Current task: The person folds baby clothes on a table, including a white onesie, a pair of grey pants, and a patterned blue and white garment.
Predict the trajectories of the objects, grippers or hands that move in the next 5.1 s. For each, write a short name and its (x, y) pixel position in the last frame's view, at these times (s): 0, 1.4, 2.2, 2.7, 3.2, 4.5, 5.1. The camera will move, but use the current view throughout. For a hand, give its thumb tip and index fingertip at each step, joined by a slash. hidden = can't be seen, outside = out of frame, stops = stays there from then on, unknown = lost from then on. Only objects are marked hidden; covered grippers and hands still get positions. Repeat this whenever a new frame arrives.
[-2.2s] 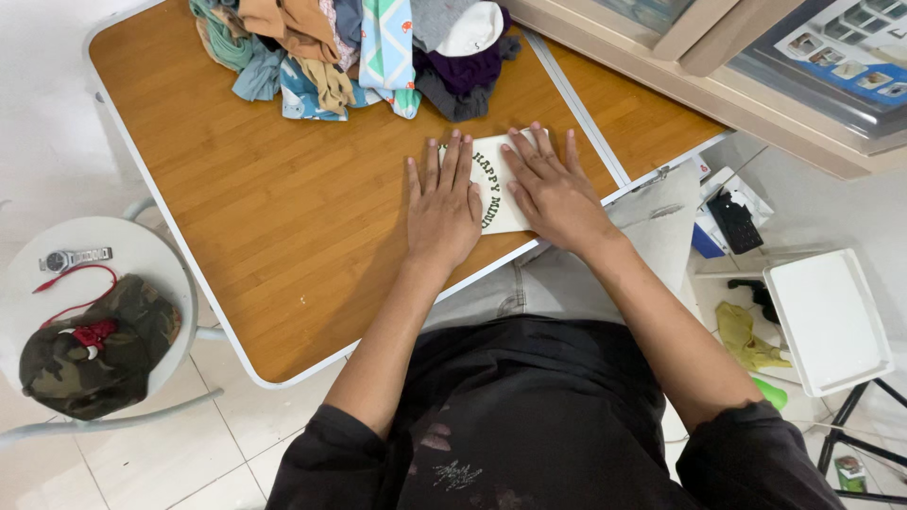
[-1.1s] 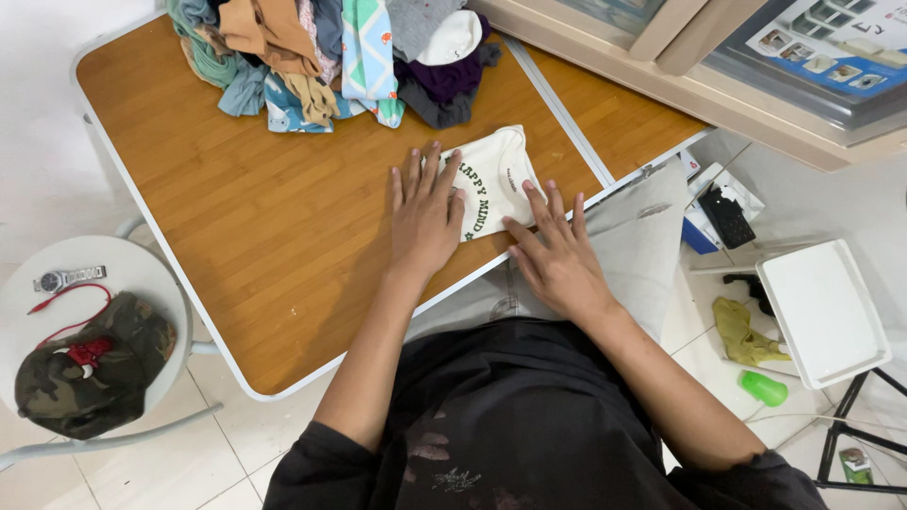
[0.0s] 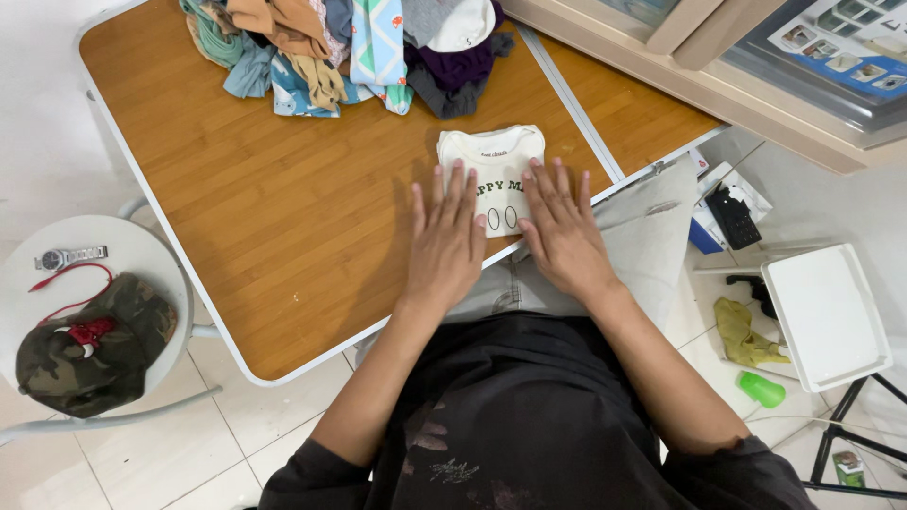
white onesie with green lettering: (490, 181) (489, 181) (486, 175) (483, 171) (488, 171) (469, 194) (469, 207)
left hand: (482, 218)/(467, 172) (496, 217)/(488, 172) (450, 218)/(439, 170) (462, 224)/(458, 177) (449, 220)/(438, 185) (451, 211)/(435, 154) (486, 197)/(473, 154)
right hand: (521, 222)/(529, 171) (498, 219)/(495, 173) (524, 219)/(520, 171) (512, 221)/(511, 172) (512, 226)/(519, 202) (479, 191)/(485, 137) (485, 207)/(490, 155)

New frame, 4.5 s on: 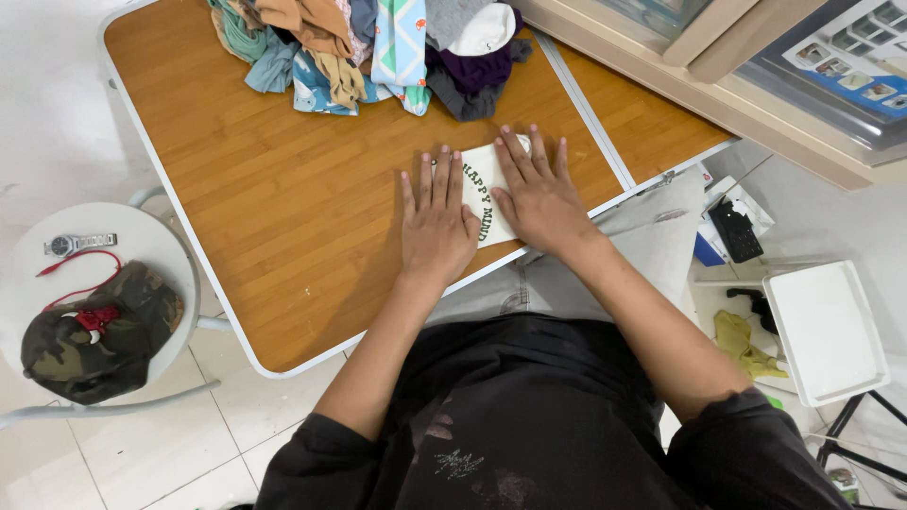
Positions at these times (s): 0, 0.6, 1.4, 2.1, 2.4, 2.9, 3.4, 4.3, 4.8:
white onesie with green lettering: (485, 194) (484, 207) (483, 209) (483, 207) (480, 209) (482, 207) (484, 207) (483, 208) (504, 184)
left hand: (465, 210)/(453, 154) (501, 198)/(490, 155) (466, 206)/(456, 158) (468, 205)/(456, 158) (503, 200)/(489, 152) (462, 204)/(458, 159) (475, 200)/(456, 159) (465, 211)/(457, 163) (465, 204)/(464, 182)
right hand: (494, 192)/(502, 139) (500, 208)/(507, 156) (495, 209)/(507, 160) (492, 204)/(499, 157) (495, 205)/(496, 155) (493, 212)/(483, 168) (494, 209)/(500, 160) (475, 234)/(474, 188) (552, 192)/(522, 156)

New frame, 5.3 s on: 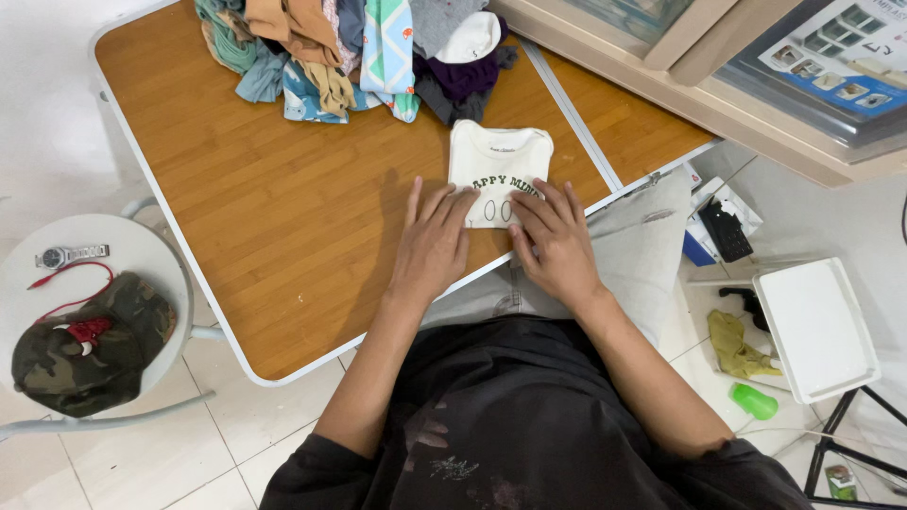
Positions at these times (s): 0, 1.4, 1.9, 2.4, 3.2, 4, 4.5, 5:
white onesie with green lettering: (497, 177) (480, 201) (493, 225) stops
left hand: (463, 226)/(473, 190) (479, 195)/(493, 170) (473, 176)/(483, 154) (488, 184)/(487, 166) (486, 192)/(487, 170) (471, 178)/(474, 168) (477, 191)/(479, 168) (485, 189)/(474, 171)
right hand: (513, 228)/(512, 205) (506, 207)/(505, 172) (529, 223)/(495, 200) (502, 220)/(498, 197) (498, 181)/(494, 160) (492, 178)/(498, 168) (493, 176)/(497, 168) (499, 190)/(499, 175)

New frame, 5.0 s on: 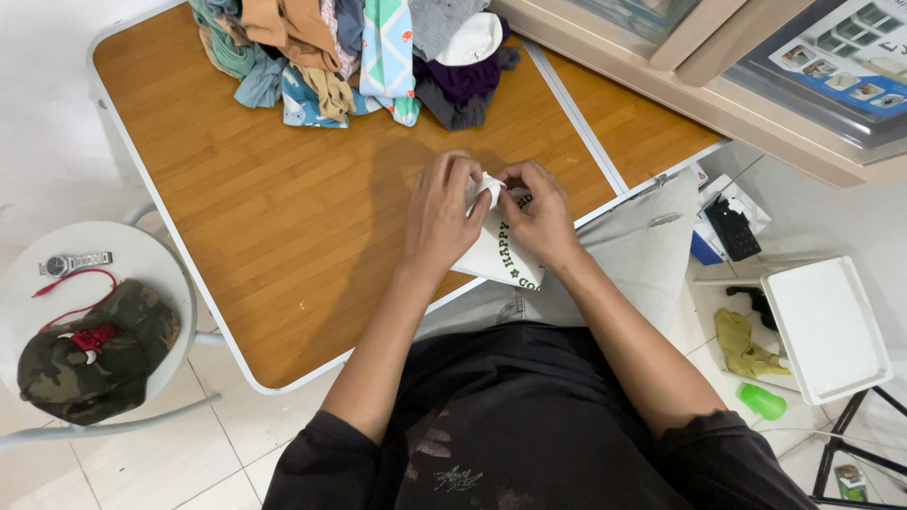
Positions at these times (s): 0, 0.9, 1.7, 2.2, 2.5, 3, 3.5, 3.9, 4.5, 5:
white onesie with green lettering: (495, 235) (494, 233) (489, 231) (499, 220) (499, 215) (519, 206) (493, 211) stops
left hand: (487, 193)/(476, 175) (480, 194)/(473, 185) (485, 176)/(475, 149) (499, 218)/(497, 171) (487, 212)/(487, 164) (506, 231)/(484, 165) (453, 189)/(444, 142) (498, 237)/(487, 189) (434, 200)/(435, 179) (455, 178)/(445, 162)
right hand: (501, 193)/(502, 178) (498, 197)/(495, 176) (496, 198)/(504, 180) (504, 228)/(510, 178) (497, 238)/(510, 184) (541, 225)/(556, 185) (525, 261)/(527, 232) (500, 255)/(495, 206) (559, 199)/(561, 167) (516, 194)/(522, 159)

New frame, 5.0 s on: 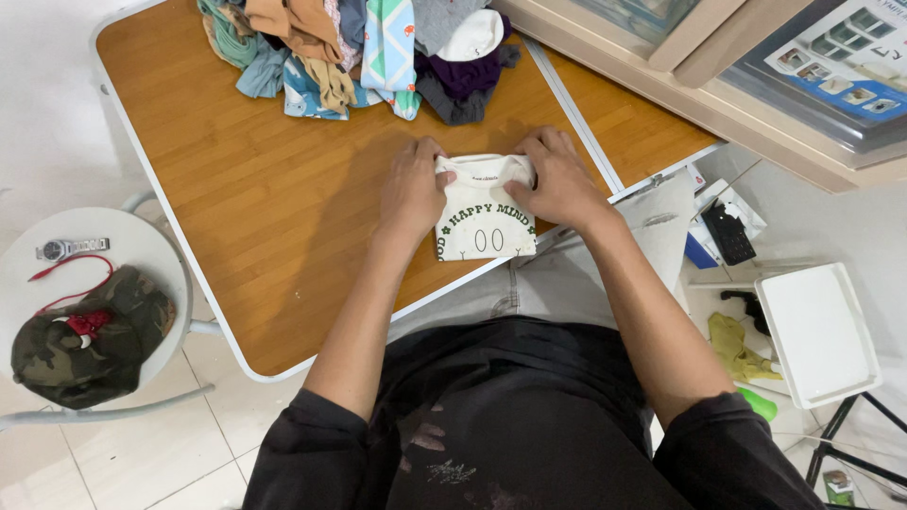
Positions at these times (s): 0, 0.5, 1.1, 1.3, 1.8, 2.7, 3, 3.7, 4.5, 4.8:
white onesie with green lettering: (485, 208) (496, 207) (486, 211) (443, 207) (271, 220) (203, 195) (201, 183) (186, 164) (208, 145) (208, 145)
left hand: (450, 174)/(441, 157) (449, 168)/(426, 156) (454, 212)/(454, 182) (406, 215)/(403, 181) (228, 237)/(209, 204) (221, 238)/(183, 203) (215, 225)/(177, 189) (231, 227)/(211, 190) (401, 207)/(400, 171) (418, 182)/(418, 148)
right hand: (511, 190)/(516, 155) (532, 182)/(556, 156) (516, 228)/(510, 194) (475, 225)/(464, 185) (309, 225)/(275, 194) (237, 246)/(213, 211) (231, 232)/(207, 197) (253, 223)/(235, 198) (408, 194)/(404, 179) (429, 167)/(426, 157)

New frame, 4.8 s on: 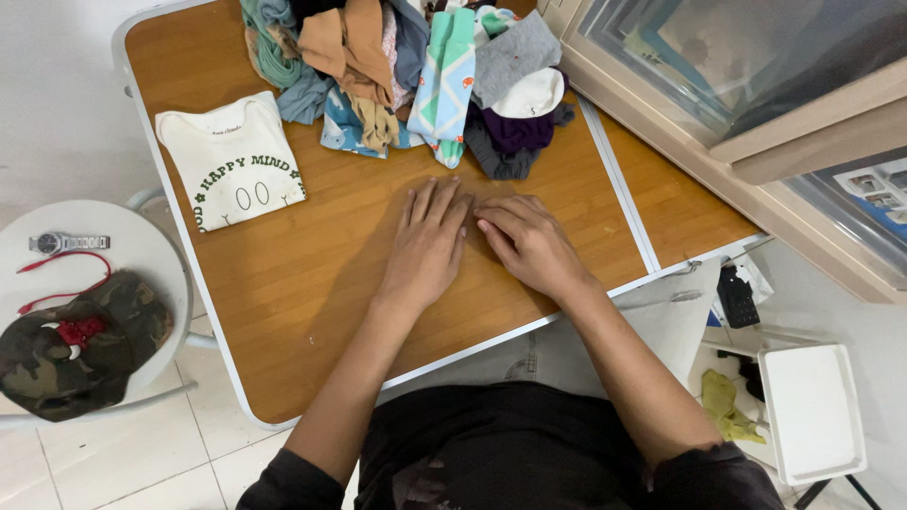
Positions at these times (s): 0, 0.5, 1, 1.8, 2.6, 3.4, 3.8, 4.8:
dark grey baby pants: (497, 157) (502, 141) (498, 142) (531, 144) (462, 227) (492, 234) (523, 245) (534, 246)
left hand: (462, 231)/(467, 196) (459, 225)/(464, 195) (454, 221)/(462, 198) (445, 214)/(459, 192) (428, 196)/(419, 189) (473, 212)/(457, 175) (465, 215)/(471, 192) (505, 242)/(506, 228)
right hand: (481, 225)/(478, 213) (474, 164)/(466, 142) (462, 159)/(456, 138) (564, 140)/(571, 131) (507, 162)/(494, 153) (523, 205)/(517, 180) (550, 236)/(551, 232) (609, 273)/(610, 252)

